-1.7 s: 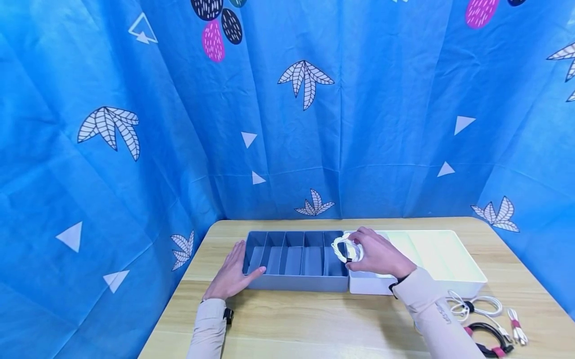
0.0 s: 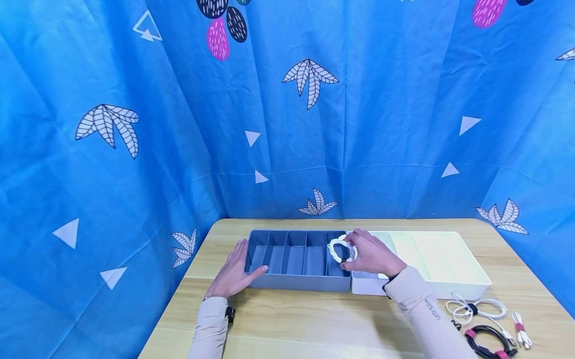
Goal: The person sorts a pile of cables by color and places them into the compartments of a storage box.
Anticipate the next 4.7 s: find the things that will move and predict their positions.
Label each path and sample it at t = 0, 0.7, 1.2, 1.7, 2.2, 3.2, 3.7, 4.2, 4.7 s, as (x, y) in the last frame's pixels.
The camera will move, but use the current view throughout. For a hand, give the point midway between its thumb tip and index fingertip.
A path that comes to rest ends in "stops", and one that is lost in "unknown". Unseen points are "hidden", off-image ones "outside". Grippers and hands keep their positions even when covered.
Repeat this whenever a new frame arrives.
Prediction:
coiled white cable with black tie: (342, 249) (342, 250) (341, 251) (341, 251) (341, 251) (341, 259) stops
right hand: (340, 256) (339, 257) (339, 257) (339, 257) (340, 257) (340, 255) (344, 255) (352, 253) (360, 255)

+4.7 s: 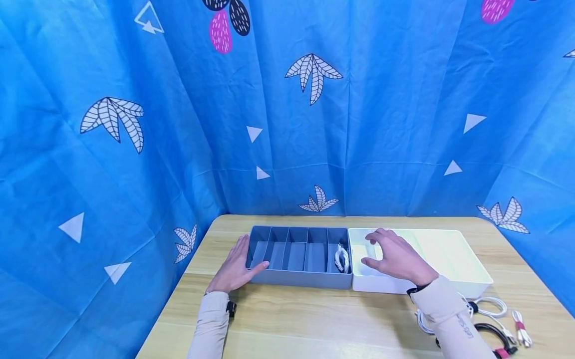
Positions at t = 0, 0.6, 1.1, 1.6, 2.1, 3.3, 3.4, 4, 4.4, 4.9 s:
right hand: (362, 252) (380, 259) (394, 267) (407, 276) (415, 288) (437, 299) (438, 303) (437, 312) (437, 315) (435, 319)

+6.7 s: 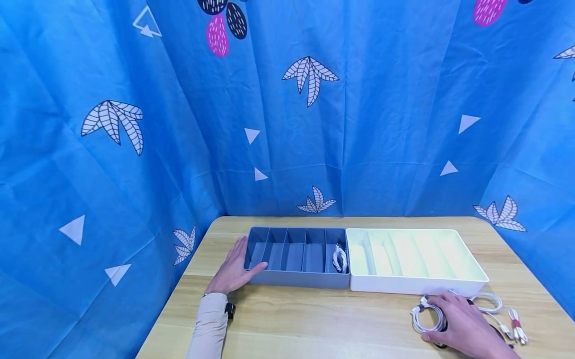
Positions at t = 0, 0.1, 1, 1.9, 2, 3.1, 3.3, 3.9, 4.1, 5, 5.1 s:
coiled light gray cable: (428, 317) (428, 317) (427, 318) (429, 319) (429, 318) (429, 312) (429, 311) (426, 307) (427, 306) (419, 302) (417, 299)
right hand: (421, 321) (420, 321) (418, 320) (419, 321) (419, 320) (419, 315) (418, 314) (416, 309) (416, 310) (409, 305) (408, 303)

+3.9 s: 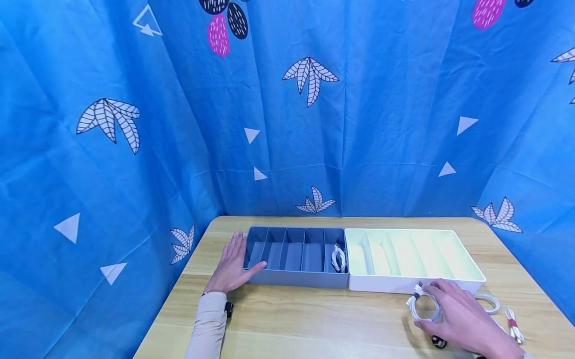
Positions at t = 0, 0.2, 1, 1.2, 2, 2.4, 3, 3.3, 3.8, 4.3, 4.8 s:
coiled light gray cable: (424, 306) (425, 306) (417, 301) (415, 299) (403, 285) (396, 281) (386, 274) (382, 271) (377, 267) (369, 264) (362, 261)
right hand: (414, 309) (415, 309) (408, 304) (406, 302) (395, 289) (388, 283) (379, 277) (374, 275) (370, 271) (362, 267) (356, 263)

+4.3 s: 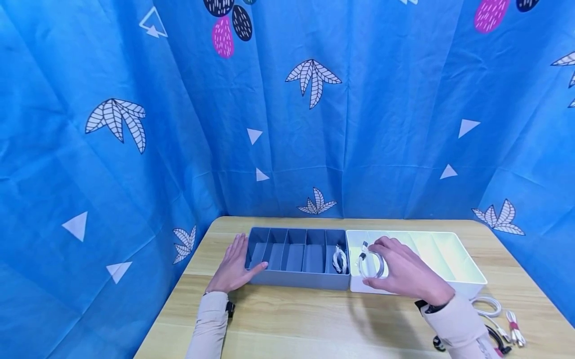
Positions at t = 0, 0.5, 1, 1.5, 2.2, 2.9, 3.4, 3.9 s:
coiled light gray cable: (371, 264) (364, 261) (359, 259) (353, 257) (347, 255) (341, 254) (336, 253) (331, 253)
right hand: (363, 267) (358, 264) (352, 262) (347, 261) (339, 258) (333, 256) (329, 256) (324, 255)

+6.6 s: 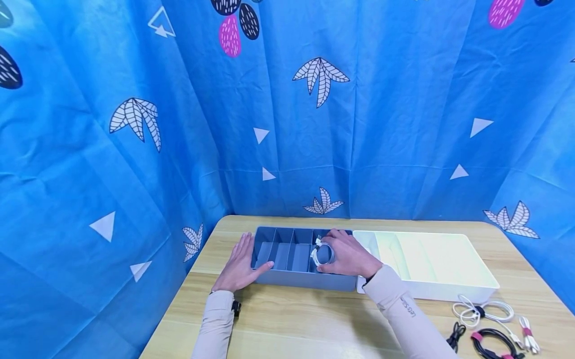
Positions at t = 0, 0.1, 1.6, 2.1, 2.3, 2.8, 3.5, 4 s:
right hand: (317, 257) (316, 257) (316, 258) (317, 257) (317, 257) (323, 257) (337, 256) (355, 259)

